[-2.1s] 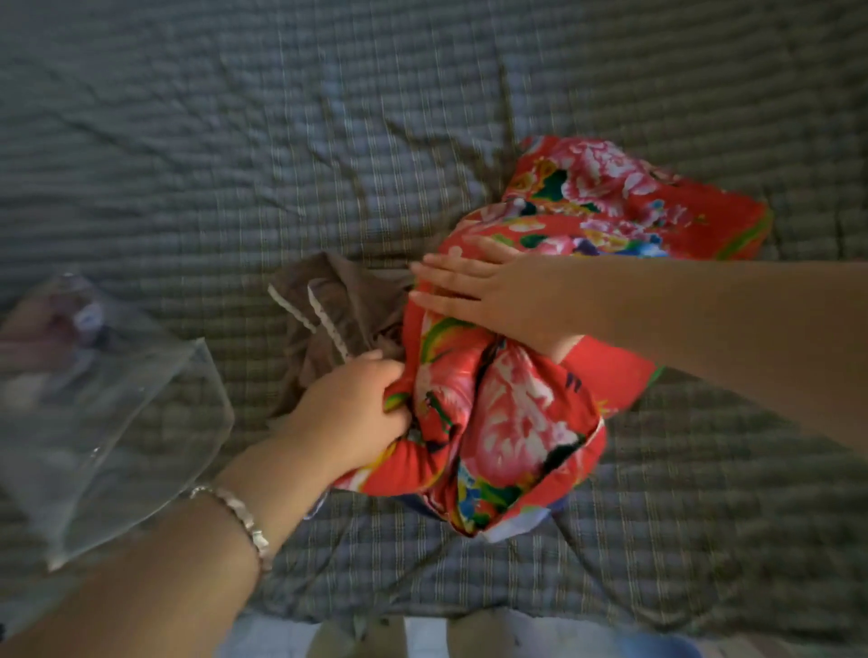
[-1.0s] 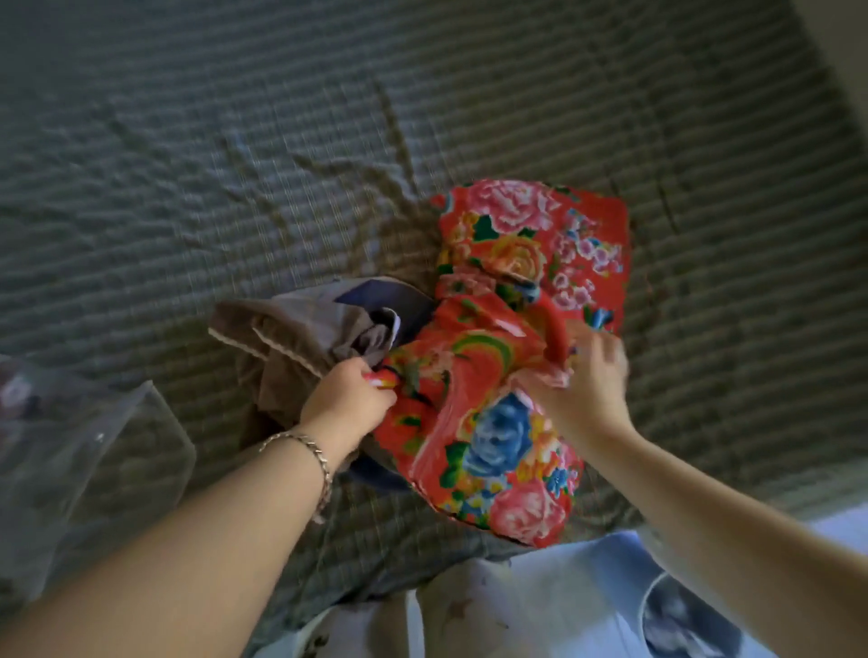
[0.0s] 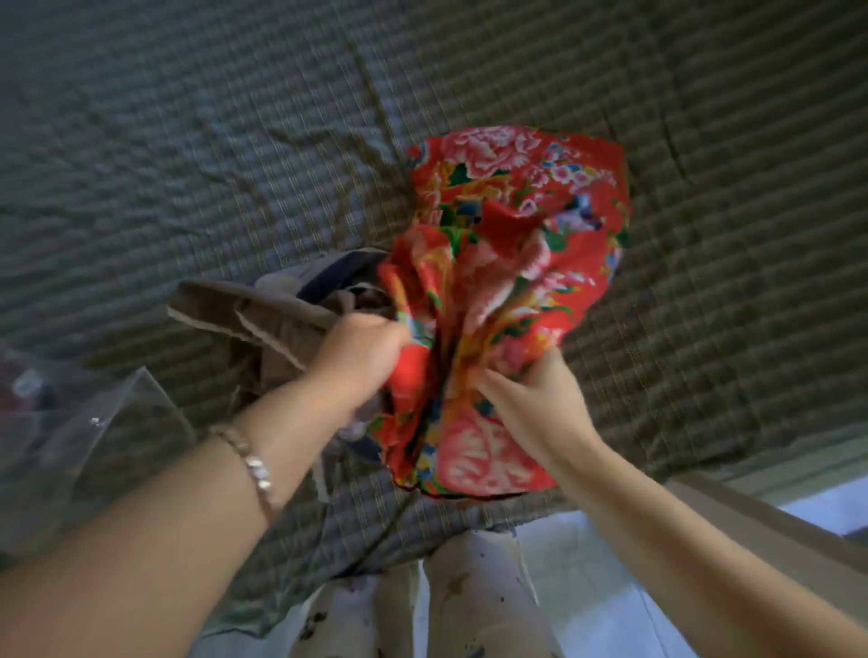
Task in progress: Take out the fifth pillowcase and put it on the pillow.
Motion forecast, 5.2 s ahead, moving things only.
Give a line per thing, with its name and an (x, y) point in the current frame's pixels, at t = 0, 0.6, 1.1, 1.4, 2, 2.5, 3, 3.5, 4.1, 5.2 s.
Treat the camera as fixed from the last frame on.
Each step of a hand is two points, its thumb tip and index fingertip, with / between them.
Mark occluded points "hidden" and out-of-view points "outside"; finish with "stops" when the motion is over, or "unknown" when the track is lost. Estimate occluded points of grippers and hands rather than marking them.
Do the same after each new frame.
red floral pillow: (502, 292) (475, 246) (444, 242) (460, 271) (462, 368) (454, 370) (436, 361) (481, 362) (488, 330) (453, 416)
gray-brown plaid pillowcase with lace trim: (271, 332) (311, 345) (305, 340) (293, 333) (288, 318) (285, 333) (283, 281) (310, 322) (338, 302) (302, 314)
left hand: (424, 329)/(405, 358) (421, 400)/(388, 392) (391, 396)/(362, 391) (374, 364)/(358, 362) (150, 304)/(161, 273) (145, 339)/(135, 270) (217, 310)/(222, 258) (304, 382)/(333, 372) (332, 427)/(334, 431) (268, 347)/(258, 315)
right hand: (472, 368)/(497, 353) (473, 395)/(375, 278) (437, 371)/(409, 308) (459, 396)/(463, 362) (351, 445)/(360, 361) (343, 421)/(348, 394) (300, 437)/(308, 399) (301, 387)/(291, 308) (358, 231)/(398, 219) (391, 432)/(399, 421)

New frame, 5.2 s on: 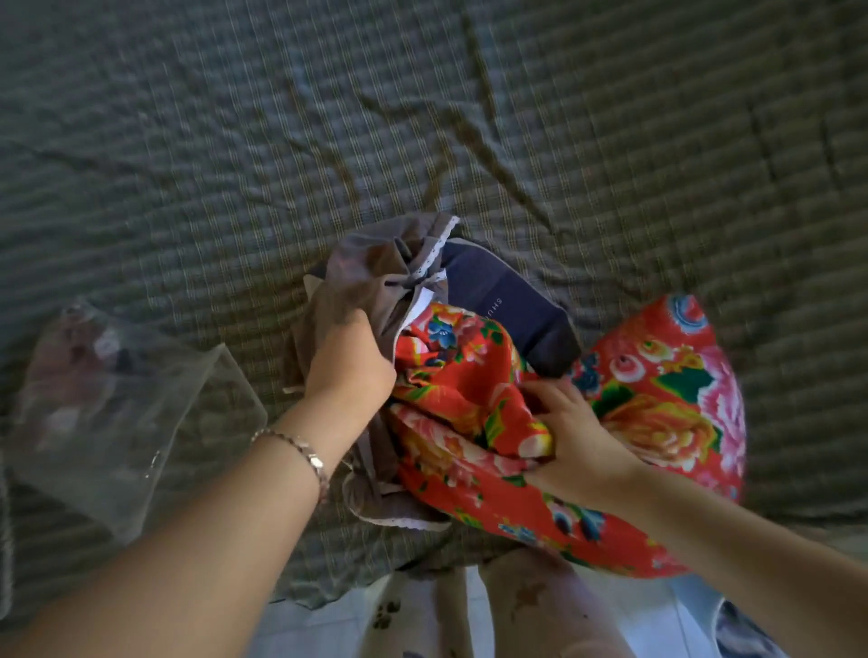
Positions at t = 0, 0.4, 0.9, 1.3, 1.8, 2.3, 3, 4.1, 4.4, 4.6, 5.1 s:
red floral pillow: (570, 454) (548, 450) (553, 468) (580, 469) (593, 494) (593, 495) (612, 491) (618, 528) (623, 532) (637, 537) (650, 543)
gray-brown plaid pillowcase with lace trim: (373, 298) (381, 286) (388, 275) (450, 258) (440, 286) (515, 300) (508, 331) (495, 400) (499, 401) (491, 413) (503, 412)
left hand: (368, 351)/(356, 313) (388, 319)/(370, 339) (435, 306)/(441, 293) (567, 319)/(575, 309) (574, 283)/(594, 298) (509, 360)/(544, 334) (433, 526)/(426, 539) (452, 401)/(429, 376) (430, 386)/(424, 396) (417, 431)/(410, 447) (420, 412)/(412, 428)
right hand: (503, 466)/(500, 446) (480, 431)/(513, 327) (490, 469)/(510, 446) (539, 435)/(662, 290) (567, 449)/(576, 419) (602, 402)/(619, 410) (707, 357)/(706, 316) (600, 401)/(614, 396) (592, 383)/(590, 342) (591, 383)/(594, 377) (648, 389)/(634, 405)

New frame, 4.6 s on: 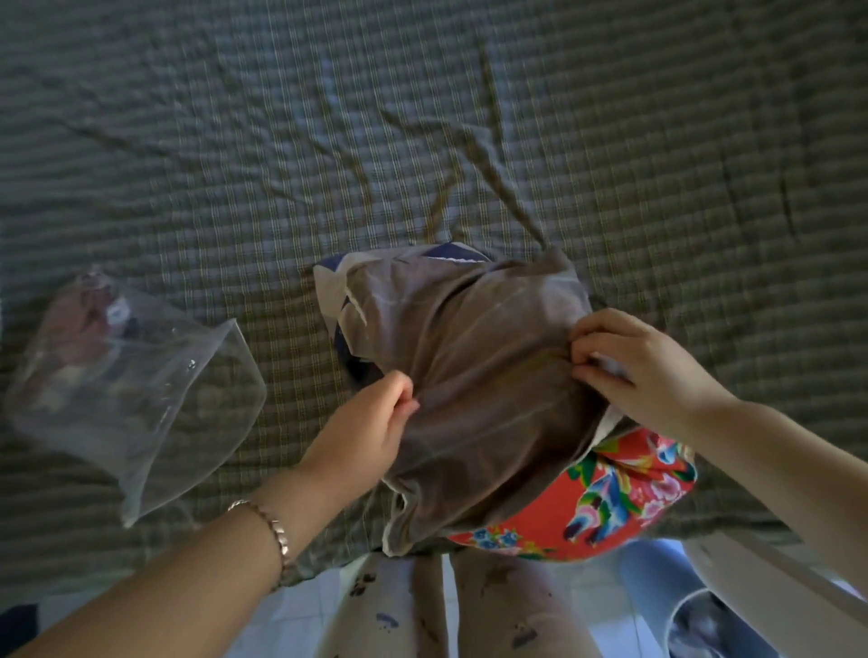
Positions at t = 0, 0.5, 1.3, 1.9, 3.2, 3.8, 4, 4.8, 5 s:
red floral pillow: (597, 495) (606, 494) (657, 382) (596, 453) (604, 472) (607, 481) (608, 483) (625, 468) (604, 479)
gray-brown plaid pillowcase with lace trim: (481, 387) (493, 383) (499, 401) (428, 342) (453, 365) (459, 374) (464, 372) (451, 367) (490, 351)
left hand: (416, 398)/(409, 410) (419, 382)/(412, 394) (524, 297)/(512, 294) (339, 289)/(328, 272) (431, 373)/(429, 359) (413, 418)/(400, 440) (417, 266)/(413, 261) (307, 290)/(297, 285) (299, 235)/(290, 212)
right hand: (568, 368)/(571, 363) (612, 360)/(602, 384) (582, 395)/(588, 434) (520, 312)/(521, 314) (525, 372)/(528, 340) (547, 398)/(557, 403) (521, 412)/(533, 424) (579, 316)/(582, 321) (696, 354)/(700, 346)

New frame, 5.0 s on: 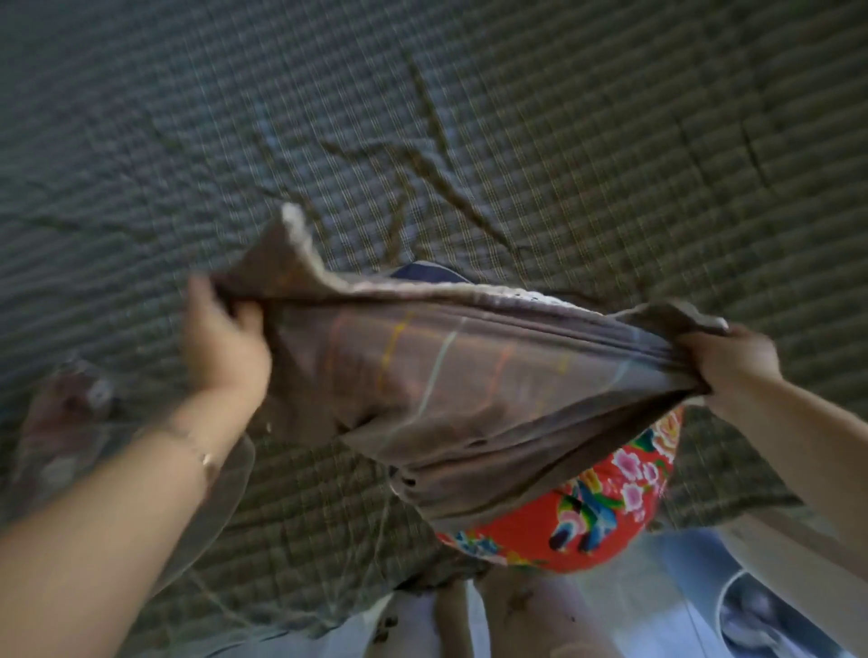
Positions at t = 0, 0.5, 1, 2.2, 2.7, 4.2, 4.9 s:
red floral pillow: (590, 502) (559, 520) (552, 530) outside outside (515, 464) (564, 487)
gray-brown plaid pillowcase with lace trim: (454, 380) (462, 354) (474, 370) (352, 445) (262, 486) (385, 327) (421, 354)
left hand: (231, 300)/(219, 278) (458, 440)/(429, 418) (496, 543)/(443, 447) (266, 554)/(282, 525) (448, 564)/(413, 627) (393, 466)/(397, 452) (383, 354)/(382, 360)
right hand: (677, 338)/(678, 330) (532, 392)/(544, 408) (553, 528)/(558, 501) outside outside/(438, 619) (492, 438)/(492, 428) (496, 293)/(534, 258)

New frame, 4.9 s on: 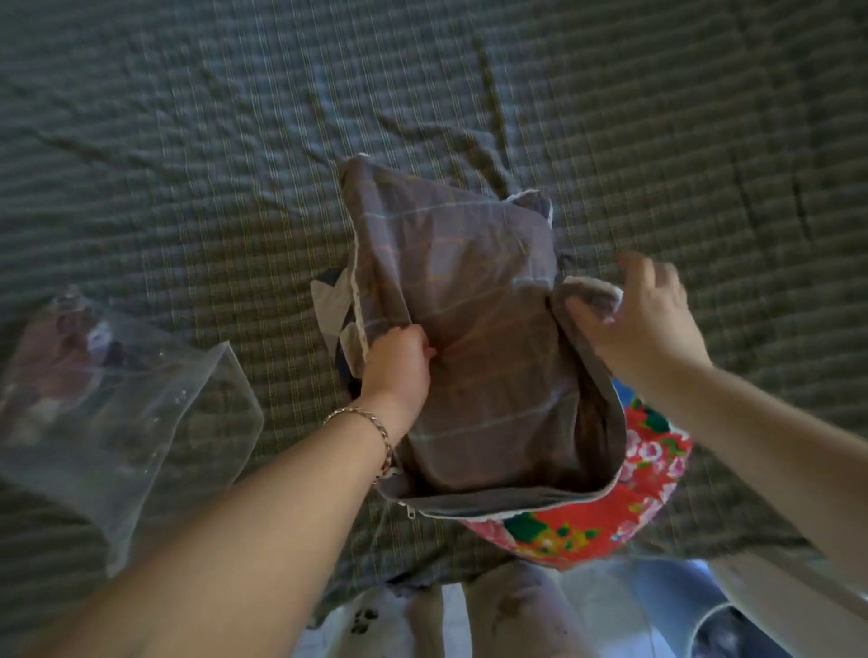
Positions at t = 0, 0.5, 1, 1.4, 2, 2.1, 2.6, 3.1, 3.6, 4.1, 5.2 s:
red floral pillow: (604, 502) (620, 495) (611, 507) (632, 499) (817, 183) (646, 278) (602, 350) (596, 341) (627, 397) (635, 451) (554, 437)
gray-brown plaid pillowcase with lace trim: (475, 346) (503, 350) (516, 364) (517, 344) (388, 160) (368, 260) (384, 304) (413, 304) (420, 325) (441, 338) (439, 323)
left hand: (430, 341)/(426, 347) (430, 360)/(432, 344) (537, 335)/(507, 309) (537, 300)/(542, 295) (261, 241)/(261, 237) (282, 379)/(294, 374) (481, 305)/(441, 287) (376, 237)/(383, 240) (562, 367)/(551, 361) (542, 387)/(538, 384) (326, 315)/(316, 330)
right hand: (572, 295)/(611, 267) (711, 422)/(704, 431) (672, 426)/(669, 437) (657, 464)/(673, 469) (650, 383)/(709, 389) (596, 444)/(601, 444) (589, 436)/(604, 451) (611, 337)/(639, 304) (585, 462)/(587, 467) (622, 330)/(591, 304) (442, 212)/(449, 219)

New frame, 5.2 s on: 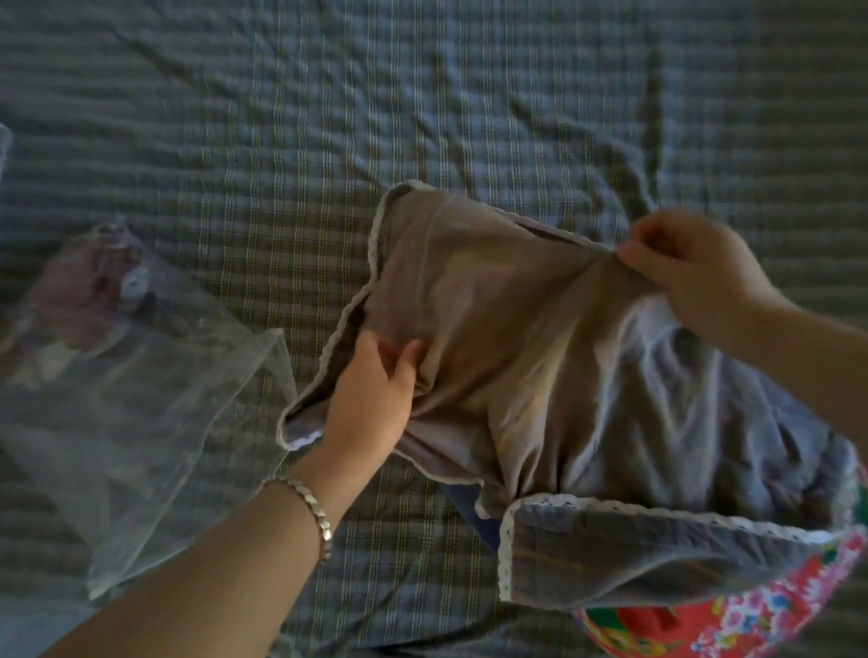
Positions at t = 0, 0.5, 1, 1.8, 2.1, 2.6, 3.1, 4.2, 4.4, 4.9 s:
red floral pillow: (732, 610) (757, 634) (755, 647) (757, 646) (754, 636) (710, 641) outside outside outside (818, 629)
gray-brown plaid pillowcase with lace trim: (570, 387) (570, 410) (581, 417) (577, 422) (589, 413) (565, 398) (564, 382) (605, 430) (603, 431) (618, 429)
left hand: (420, 336)/(399, 349) (436, 326)/(430, 345) (486, 348)/(469, 379) (469, 264)/(458, 278) (542, 302)/(549, 306) (409, 365)/(370, 375) (364, 271)/(362, 294) (365, 308)/(345, 312) (377, 318)/(350, 296) (556, 347)/(536, 347)
right hand: (611, 244)/(618, 255) (600, 331)/(620, 323) (546, 353)/(536, 294) (569, 369)/(567, 373) (607, 363)/(599, 372) (577, 351)/(565, 319) (531, 458)/(534, 458) (803, 546)/(762, 547) (747, 522)/(775, 554) (859, 378)/outside

